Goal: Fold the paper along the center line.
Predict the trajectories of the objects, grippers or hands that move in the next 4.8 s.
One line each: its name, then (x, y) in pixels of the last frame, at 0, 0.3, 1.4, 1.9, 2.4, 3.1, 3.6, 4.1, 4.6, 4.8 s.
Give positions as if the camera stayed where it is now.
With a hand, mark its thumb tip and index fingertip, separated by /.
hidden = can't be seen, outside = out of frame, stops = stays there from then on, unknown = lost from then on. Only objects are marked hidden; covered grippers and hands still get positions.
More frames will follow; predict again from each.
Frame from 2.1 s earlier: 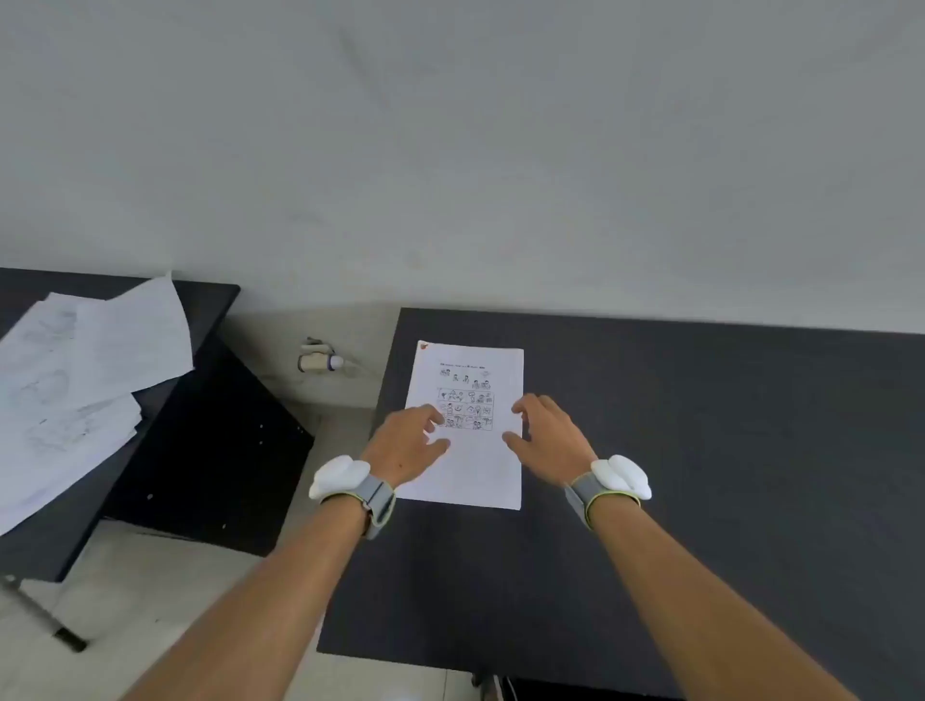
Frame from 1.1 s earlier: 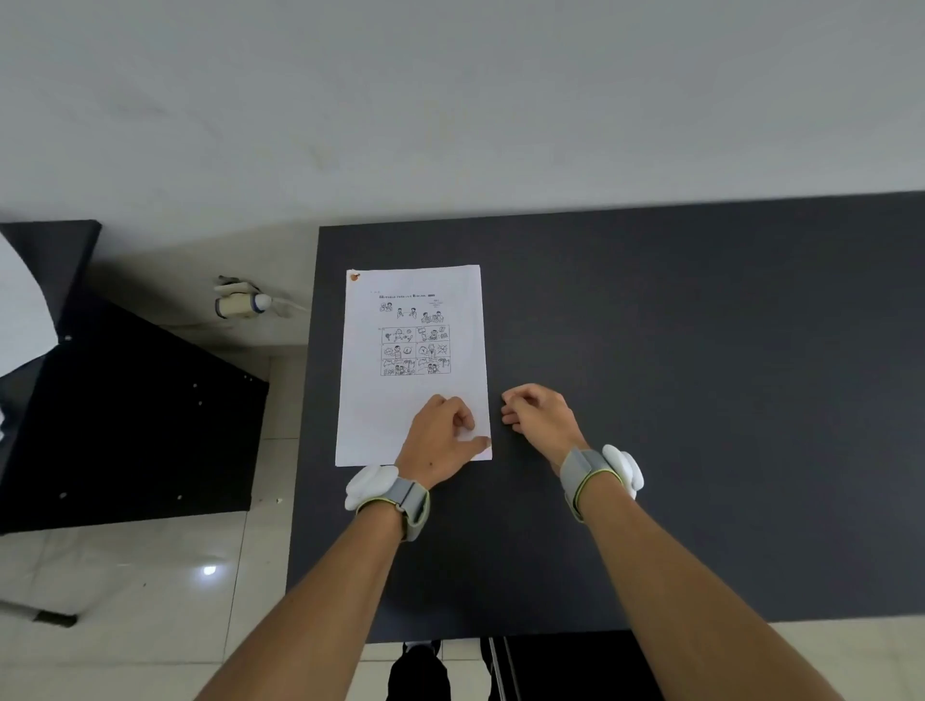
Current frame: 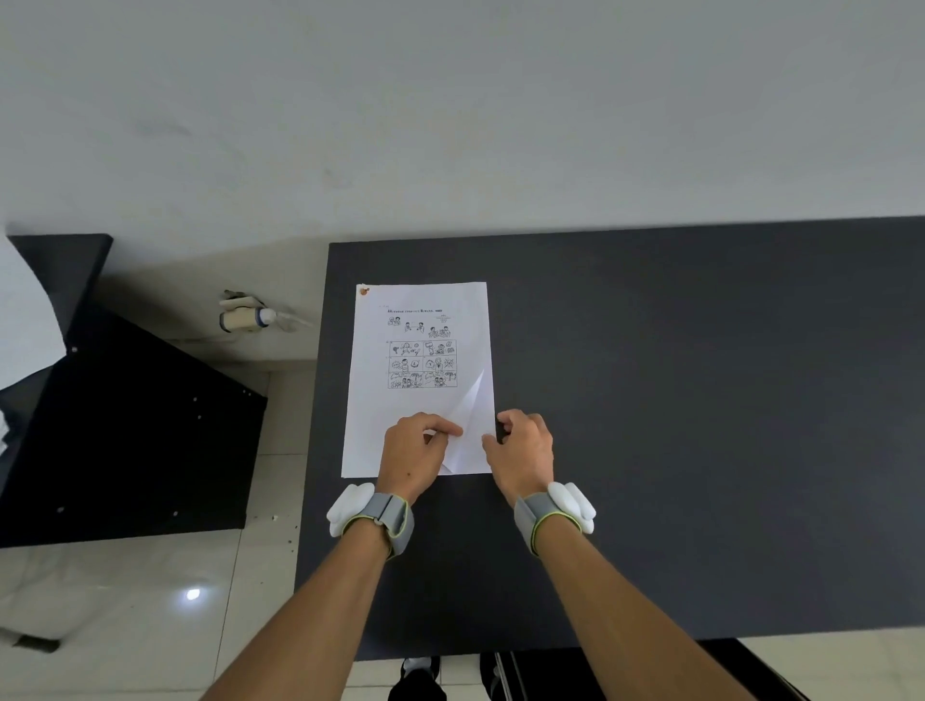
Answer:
left hand: (438, 430)/(459, 432) (440, 428)/(459, 433) (445, 433)/(443, 435) (447, 427)/(446, 421) (441, 433)/(441, 420) (441, 434)/(441, 411) (437, 436)/(452, 422) (439, 437)/(449, 425) (423, 450)/(437, 435) (394, 436)/(381, 419)
right hand: (492, 433)/(501, 417) (492, 431)/(493, 423) (487, 440)/(494, 426) (472, 432)/(459, 419) (495, 441)/(502, 424) (491, 444)/(496, 436) (479, 441)/(484, 430) (460, 413)/(464, 431) (496, 438)/(484, 411) (498, 440)/(484, 411)

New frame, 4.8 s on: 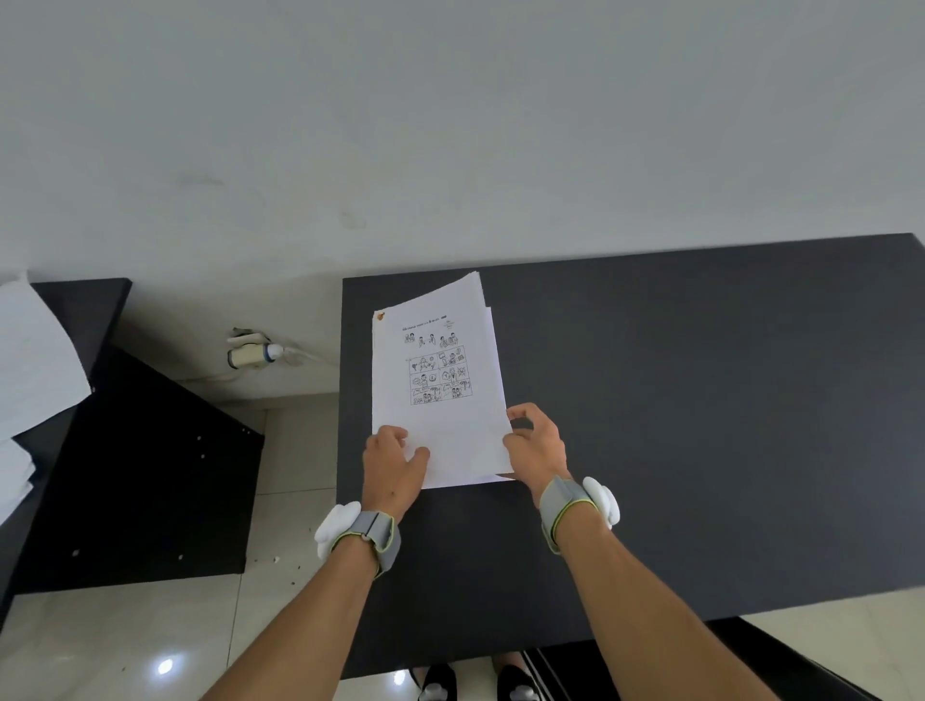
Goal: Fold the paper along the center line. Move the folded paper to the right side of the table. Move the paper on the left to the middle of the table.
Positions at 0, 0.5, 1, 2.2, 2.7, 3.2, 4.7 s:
printed paper packet with orange fastener: (439, 387) (478, 378) (577, 377) (794, 344) (835, 328) (834, 324) (833, 314)
left hand: (421, 450)/(407, 435) (418, 433)/(412, 413) (550, 447)/(535, 424) (801, 388)/(781, 362) (847, 365)/(827, 341) (857, 358)/(834, 339) (449, 469)/(418, 443)
right hand: (520, 446)/(505, 420) (560, 433)/(550, 414) (696, 430)/(686, 408) outside/(921, 357) outside outside/(920, 337) (526, 439)/(525, 433)

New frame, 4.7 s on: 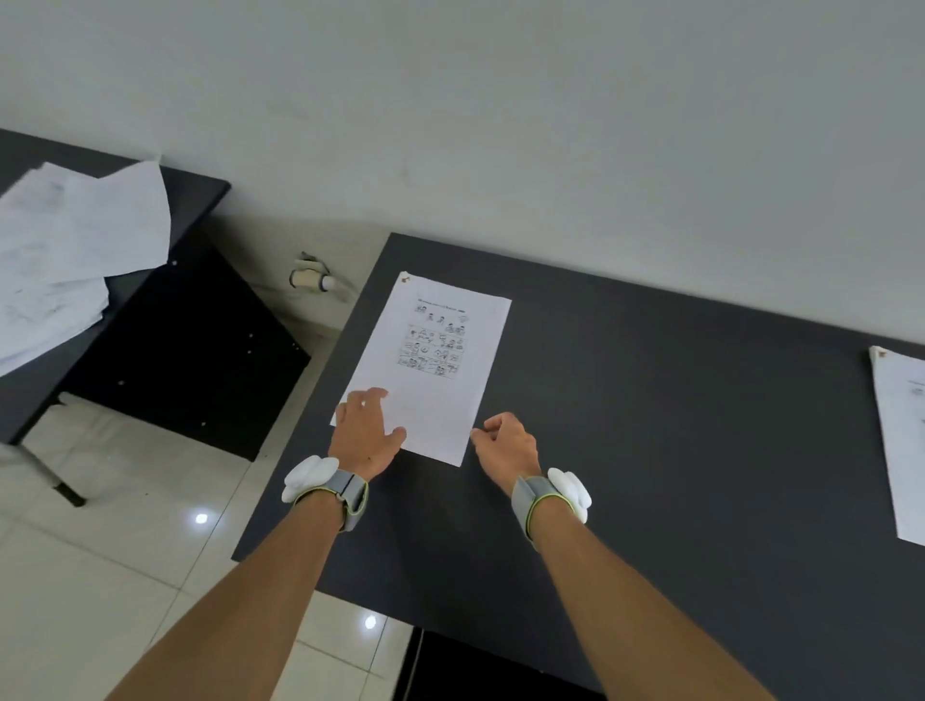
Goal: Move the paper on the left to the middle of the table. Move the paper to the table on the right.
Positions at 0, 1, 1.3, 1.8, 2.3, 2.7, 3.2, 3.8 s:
printed paper packet with small dark fastener: (426, 364) (449, 356) (517, 363) (736, 418) outside outside outside outside
left hand: (400, 428)/(385, 395) (396, 406)/(366, 386) (454, 418)/(449, 401) (704, 502)/(699, 474) outside outside outside outside
right hand: (479, 430)/(486, 425) (486, 424)/(474, 387) (575, 436)/(562, 401) (871, 552)/(858, 502) outside outside outside unknown

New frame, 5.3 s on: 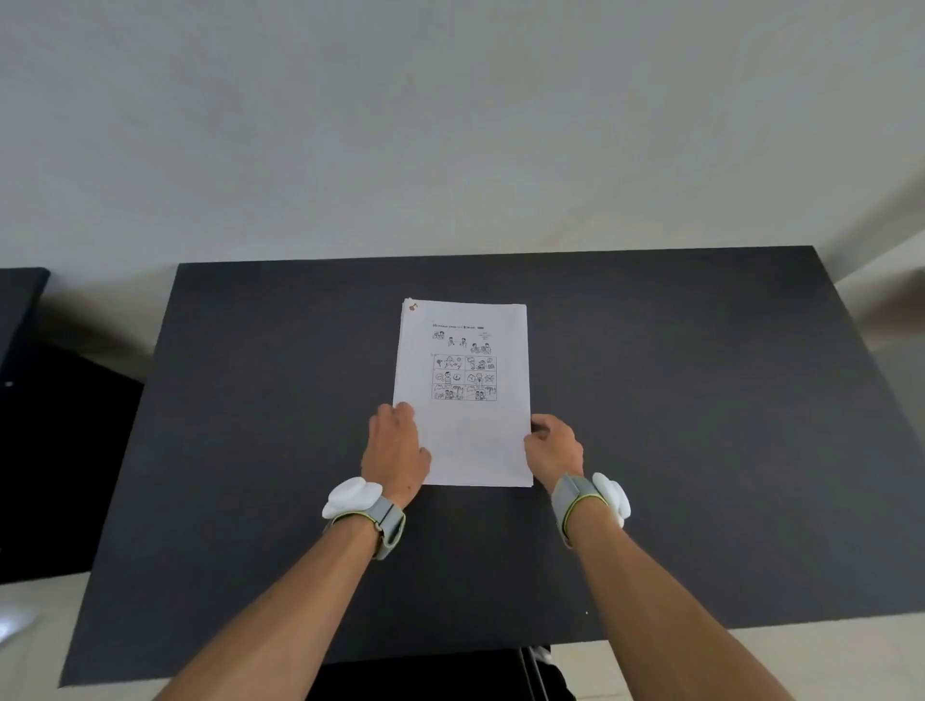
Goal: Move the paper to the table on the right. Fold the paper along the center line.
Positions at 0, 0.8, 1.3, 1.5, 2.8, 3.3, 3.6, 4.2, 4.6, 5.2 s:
left hand: (421, 446)/(411, 418) (529, 456)/(508, 454) (507, 456)/(504, 457) (498, 459)/(497, 458) (519, 460)/(511, 458) (516, 461)/(505, 470) (506, 462)/(494, 463) (522, 455)/(510, 452) (490, 462)/(498, 439) (487, 465)/(510, 449)
right hand: (537, 442)/(527, 423) (542, 443)/(523, 427) (541, 444)/(535, 427) (549, 441)/(535, 434) (519, 443)/(515, 441) (522, 446)/(522, 442) (525, 449)/(527, 443) (528, 461)/(511, 450) (551, 456)/(540, 441) (539, 465)/(532, 449)

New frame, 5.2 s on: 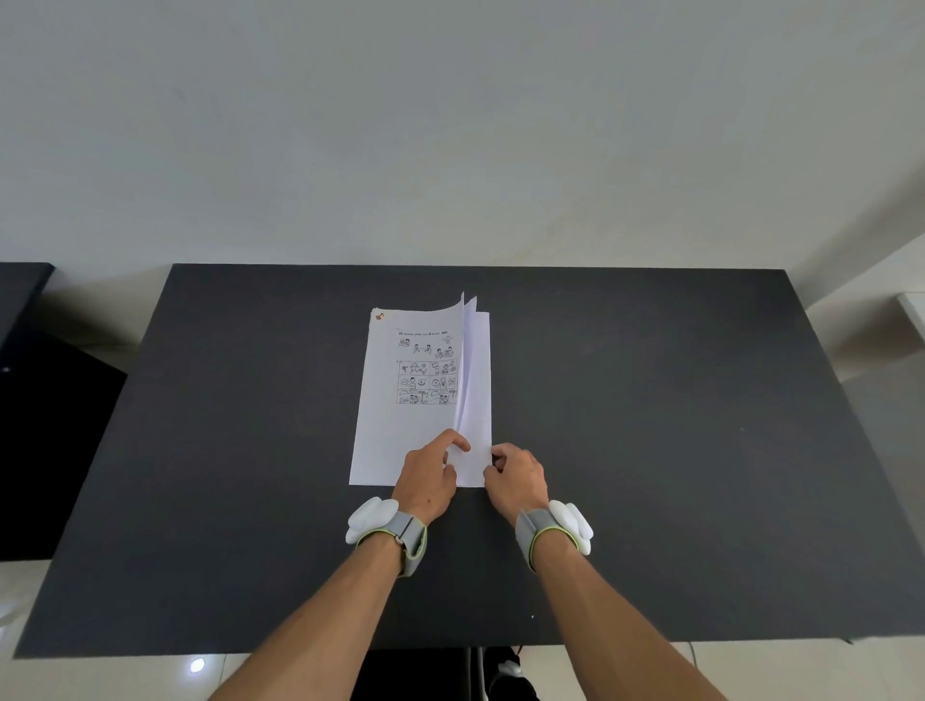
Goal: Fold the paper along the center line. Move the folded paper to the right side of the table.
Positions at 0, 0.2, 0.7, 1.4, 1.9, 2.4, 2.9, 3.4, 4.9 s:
printed paper packet with small dark fastener: (422, 395) (422, 395) (423, 394) (424, 394) (416, 394) (503, 351) (654, 374) (687, 374) (707, 354)
left hand: (443, 464)/(466, 450) (446, 463)/(468, 450) (461, 462)/(462, 456) (455, 483)/(456, 459) (431, 483)/(443, 460) (451, 409)/(428, 387) (616, 422)/(607, 397) (676, 455)/(634, 394) (505, 425)/(482, 406)
right hand: (495, 468)/(492, 452) (496, 465)/(493, 449) (493, 461)/(476, 451) (459, 434)/(471, 437) (484, 452)/(473, 429) (572, 423)/(565, 400) (748, 424)/(738, 399) (741, 457)/(761, 414) (567, 419)/(572, 406)

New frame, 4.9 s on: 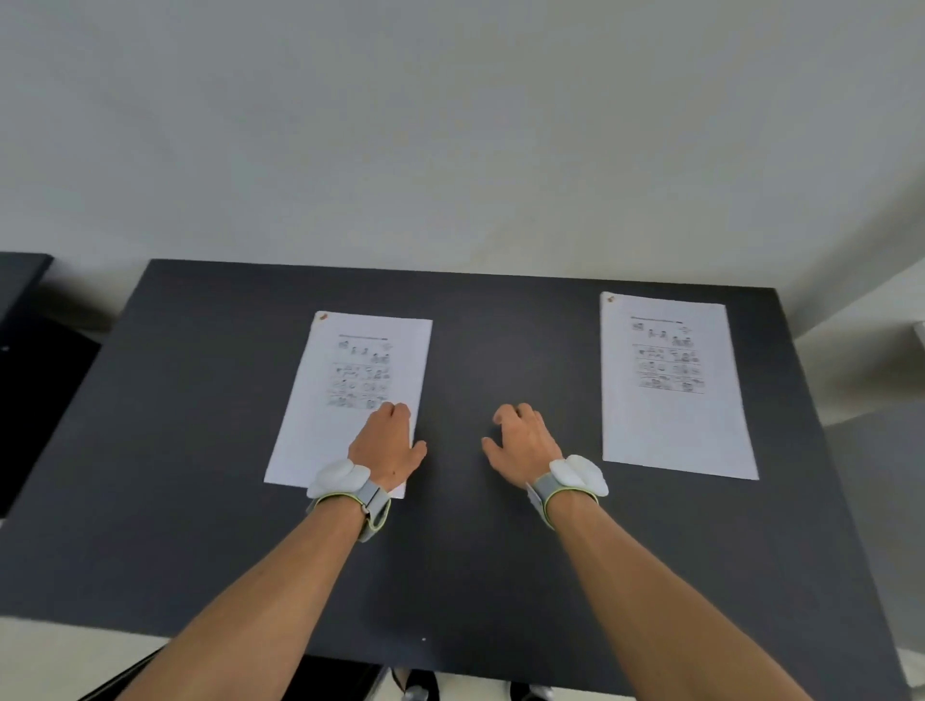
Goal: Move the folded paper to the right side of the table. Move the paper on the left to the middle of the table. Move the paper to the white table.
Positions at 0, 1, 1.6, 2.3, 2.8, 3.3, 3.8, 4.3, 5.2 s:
printed paper packet with red-orange fastener: (354, 397) (361, 399) (443, 391) (794, 481) outside outside outside outside outside
left hand: (422, 438)/(405, 417) (314, 465)/(305, 423) (358, 432)/(357, 419) (720, 557)/(730, 520) outside outside outside outside outside
right hand: (486, 438)/(499, 424) (361, 435)/(364, 409) (466, 451)/(465, 418) (899, 633)/(902, 586) outside outside outside outside outside

